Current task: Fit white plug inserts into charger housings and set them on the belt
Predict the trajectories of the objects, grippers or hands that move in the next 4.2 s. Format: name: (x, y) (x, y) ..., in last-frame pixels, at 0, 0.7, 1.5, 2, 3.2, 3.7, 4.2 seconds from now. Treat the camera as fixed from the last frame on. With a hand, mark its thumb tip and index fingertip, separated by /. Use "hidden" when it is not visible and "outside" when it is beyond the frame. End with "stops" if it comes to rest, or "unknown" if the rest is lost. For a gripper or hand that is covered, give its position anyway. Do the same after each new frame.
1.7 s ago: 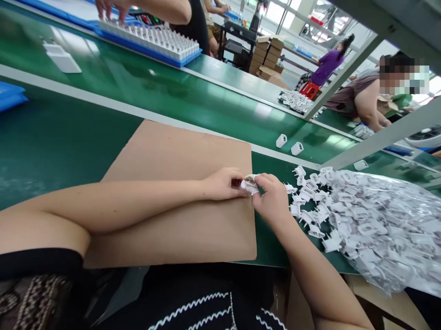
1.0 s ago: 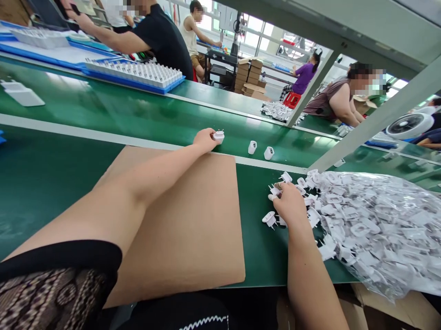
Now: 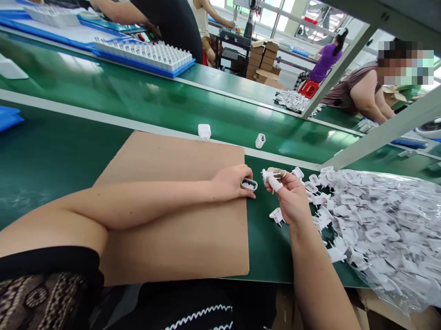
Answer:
white charger housing: (249, 184) (241, 184) (238, 184) (237, 184) (233, 135) (130, 101) (130, 101)
white plug insert: (268, 177) (239, 181) (238, 182) (237, 183) (236, 132) (123, 92) (123, 92)
white charger housing: (260, 140) (260, 140) (260, 140) (260, 140) (260, 140) (244, 155) (230, 169)
white plug insert: hidden hidden hidden hidden hidden (289, 176) (268, 176)
left hand: (256, 198)/(249, 183) (253, 195)/(249, 190) (251, 195)/(246, 192) (251, 196)/(248, 191) (247, 147)/(247, 140) (197, 123)/(179, 100) (232, 179)/(233, 169)
right hand: (266, 177)/(268, 171) (258, 185)/(250, 178) (258, 186)/(249, 181) (257, 187)/(248, 184) (286, 173)/(295, 163) (287, 178)/(289, 168) (268, 179)/(266, 165)

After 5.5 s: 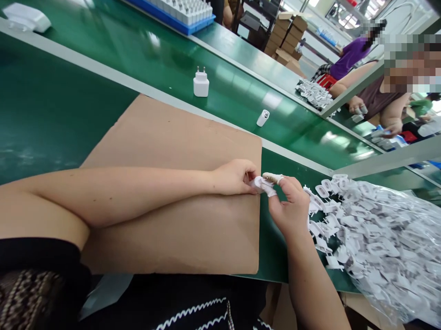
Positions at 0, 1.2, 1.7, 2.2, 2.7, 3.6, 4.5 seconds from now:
white charger housing: (256, 183) (254, 184) (269, 111) stops
white plug insert: (261, 183) (261, 185) (281, 103) (278, 100) stops
white charger housing: (263, 117) (263, 117) (263, 117) (219, 88) (282, 189) (262, 183) (258, 184)
white plug insert: hidden hidden (306, 193) (301, 182) (289, 181) (277, 184) (265, 184)
left hand: (260, 194)/(255, 184) (260, 195)/(257, 184) (257, 122)/(254, 119) (220, 95)/(213, 81) (264, 191)/(273, 176) (257, 204)/(265, 169) (264, 196)/(261, 188)
right hand: (273, 185)/(264, 176) (271, 188)/(263, 179) (309, 199)/(307, 188) (298, 182)/(304, 175) (300, 183)/(293, 169) (281, 181)/(282, 173) (273, 189)/(269, 179)

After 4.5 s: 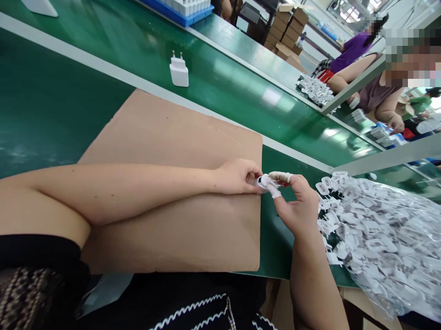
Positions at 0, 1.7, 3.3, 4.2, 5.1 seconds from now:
white charger housing: (260, 182) (240, 97) hidden (210, 62) (210, 62)
white plug insert: (266, 182) (241, 94) hidden (208, 43) (208, 43)
white charger housing: hidden hidden (404, 158) (293, 139) (259, 184)
white plug insert: hidden hidden (279, 168) (280, 168) (262, 183)
left hand: (266, 194)/(262, 186) (244, 105)/(241, 103) (399, 48)/(349, 102) (295, 148)/(294, 141) (265, 194)/(262, 187)
right hand: (274, 187)/(271, 176) (304, 190)/(303, 186) (298, 186)/(303, 164) (309, 181)/(313, 171) (276, 189)/(269, 178)

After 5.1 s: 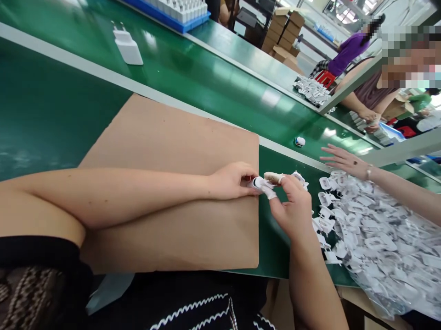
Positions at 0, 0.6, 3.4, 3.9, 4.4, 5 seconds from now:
white charger housing: (256, 183) (253, 183) (233, 60) stops
white plug insert: (261, 183) (254, 190) hidden hidden hidden hidden
right hand: (272, 188)/(265, 177) (273, 187)/(264, 184) (291, 240)/(318, 235) (292, 238)/(311, 233) (300, 238)/(316, 242) (300, 239)/(316, 224)

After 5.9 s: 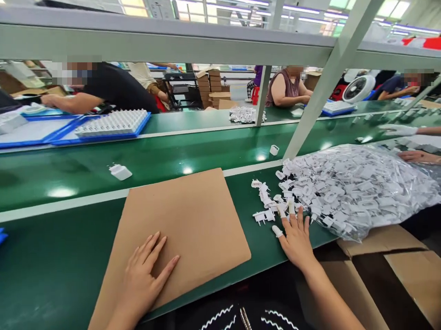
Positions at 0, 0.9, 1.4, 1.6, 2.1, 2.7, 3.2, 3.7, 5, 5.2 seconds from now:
white charger housing: (274, 149) (274, 149) (274, 149) (274, 149) (274, 149) (274, 149) (226, 158) (215, 180) (197, 218) (195, 218)
white plug insert: hidden (227, 190) (200, 236) (204, 239) (206, 240) (222, 229) (228, 212) (230, 197) (179, 224) (176, 224)
left hand: (173, 259)/(167, 236) (170, 253)/(170, 239) (171, 251)/(168, 237) (172, 251)/(168, 237) (172, 251)/(169, 237) (176, 217)/(173, 205) (227, 165)/(218, 150) (226, 181)/(217, 178) (225, 216)/(217, 216) (225, 216)/(217, 215)
right hand: (281, 228)/(280, 208) (243, 187)/(240, 184) (220, 215)/(219, 207) (221, 216)/(219, 210) (222, 212)/(224, 211) (232, 219)/(227, 219) (229, 215)/(229, 218) (234, 188)/(233, 190) (228, 209)/(220, 211) (228, 207)/(219, 208)

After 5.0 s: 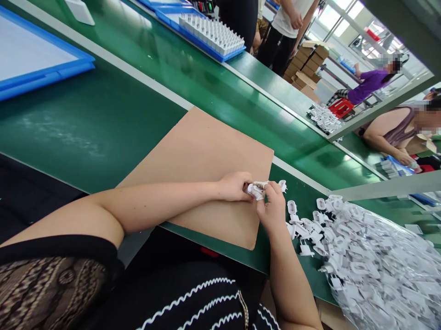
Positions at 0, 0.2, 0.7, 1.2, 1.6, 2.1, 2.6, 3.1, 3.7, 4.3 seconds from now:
white charger housing: (251, 189) (250, 188) (250, 188) (273, 200) (284, 141) (272, 128) stops
white plug insert: (256, 191) (255, 189) (255, 189) (285, 204) (289, 138) (279, 122) stops
white plug insert: (283, 185) (283, 185) (283, 185) (283, 185) (273, 191) (274, 191) (278, 187) (276, 187) (271, 187) (271, 188)
left hand: (255, 201)/(247, 194) (255, 201)/(248, 193) (254, 201)/(246, 194) (255, 201)/(257, 192) (268, 146)/(268, 140) (263, 156)/(258, 133) (273, 189)/(274, 178) (275, 189)/(272, 185) (275, 186)/(267, 184) (269, 186)/(267, 186)
right hand: (262, 197)/(256, 194) (265, 197)/(258, 191) (263, 197)/(256, 193) (264, 192)/(270, 179) (280, 199)/(280, 186) (278, 198)/(277, 189) (280, 191)/(280, 180) (281, 186)/(281, 181) (276, 191)/(275, 179) (274, 190)/(274, 181)

